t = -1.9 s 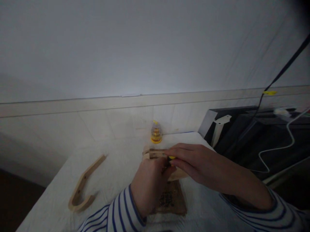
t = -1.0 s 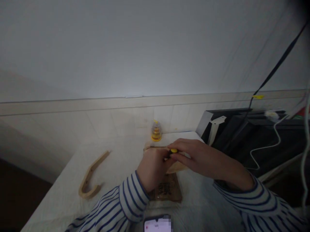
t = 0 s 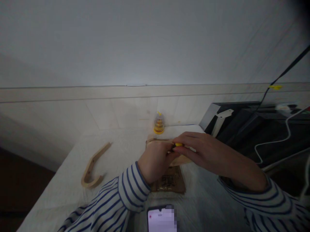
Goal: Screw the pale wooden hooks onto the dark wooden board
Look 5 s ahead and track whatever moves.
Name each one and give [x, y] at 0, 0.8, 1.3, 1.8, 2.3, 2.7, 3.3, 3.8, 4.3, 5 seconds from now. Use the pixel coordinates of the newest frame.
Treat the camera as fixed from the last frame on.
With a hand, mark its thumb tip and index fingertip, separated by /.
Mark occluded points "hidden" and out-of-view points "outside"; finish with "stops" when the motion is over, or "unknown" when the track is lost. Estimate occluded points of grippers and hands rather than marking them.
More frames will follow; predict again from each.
left hand: [181, 152]/[181, 154] [181, 152]/[178, 155] [180, 151]/[179, 155] [180, 152]/[180, 156] [180, 152]/[180, 156] [178, 152]/[176, 157] [177, 154]/[175, 160] [177, 154]/[179, 161] [177, 154]/[177, 158] [178, 154]/[179, 156]
right hand: [177, 150]/[175, 151] [177, 148]/[171, 143] [177, 148]/[176, 149] [175, 148]/[176, 150] [175, 148]/[177, 150] [178, 148]/[170, 141] [179, 149]/[174, 151] [177, 149]/[175, 150] [176, 150]/[175, 148] [176, 147]/[173, 146]

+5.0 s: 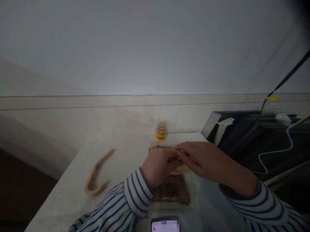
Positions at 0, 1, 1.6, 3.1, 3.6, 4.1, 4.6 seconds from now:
left hand: [182, 162]/[183, 164] [182, 162]/[182, 163] [180, 163]/[183, 164] [177, 159]/[177, 165] [179, 161]/[179, 164] [176, 160]/[175, 165] [178, 159]/[176, 166]
right hand: [180, 154]/[177, 154] [178, 154]/[178, 156] [182, 155]/[179, 157] [173, 152]/[172, 149] [173, 150]/[173, 148] [173, 155]/[171, 151] [172, 152]/[171, 149]

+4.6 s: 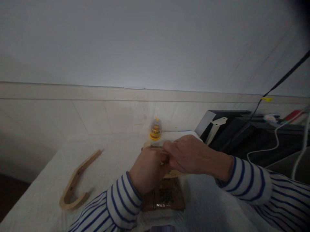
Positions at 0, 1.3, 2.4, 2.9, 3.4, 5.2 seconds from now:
left hand: [173, 164]/[172, 170] [173, 164]/[169, 170] [175, 166]/[173, 170] [172, 165]/[170, 169] [173, 165]/[172, 170] [151, 168]/[154, 173]
right hand: [167, 155]/[166, 151] [168, 156]/[167, 151] [169, 155]/[169, 150] [169, 158]/[169, 154] [166, 159]/[166, 153] [167, 157]/[166, 158]

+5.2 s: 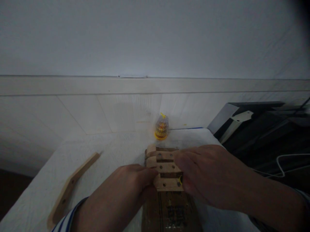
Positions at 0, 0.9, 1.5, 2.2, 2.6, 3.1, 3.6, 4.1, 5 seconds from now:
yellow and black screwdriver: [181, 180] hidden hidden hidden hidden hidden hidden hidden outside
left hand: [157, 185]/[161, 192] [184, 197]/[186, 186] [191, 183]/[183, 189] [186, 185]/[181, 192] [187, 186]/[185, 191] [190, 185]/[187, 190] [188, 185]/[187, 192] [189, 187]/[190, 191] outside/[132, 206]
right hand: [179, 172]/[178, 171] [182, 172]/[183, 164] [186, 172]/[185, 166] [181, 174]/[181, 165] [184, 172]/[186, 165] [186, 175]/[187, 171] [184, 175]/[184, 168] [186, 175]/[186, 170] outside

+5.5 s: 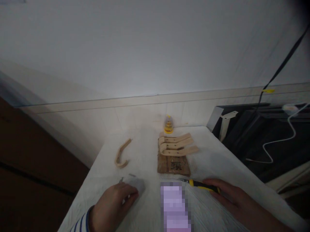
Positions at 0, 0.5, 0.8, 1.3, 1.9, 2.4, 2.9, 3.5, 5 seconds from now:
yellow and black screwdriver: [201, 185] [199, 186] [192, 187] hidden hidden hidden hidden hidden [193, 178]
small metal screw: [132, 175] [132, 175] [132, 175] [132, 175] [132, 177] [131, 177] [134, 175] [135, 178] [195, 140]
left hand: [136, 194]/[139, 199] [128, 209]/[132, 212] [117, 206]/[121, 210] [122, 177]/[126, 174] [123, 179]/[127, 178] [124, 180]/[128, 180] [127, 180]/[130, 178] [130, 182]/[133, 182] [162, 157]/[163, 148]
right hand: [212, 191]/[203, 185] [212, 197]/[205, 186] [198, 189]/[193, 188] [144, 180]/[147, 185] [133, 180]/[133, 179] [132, 176]/[134, 178] [133, 177]/[134, 179] [133, 184]/[131, 183] [193, 140]/[194, 138]

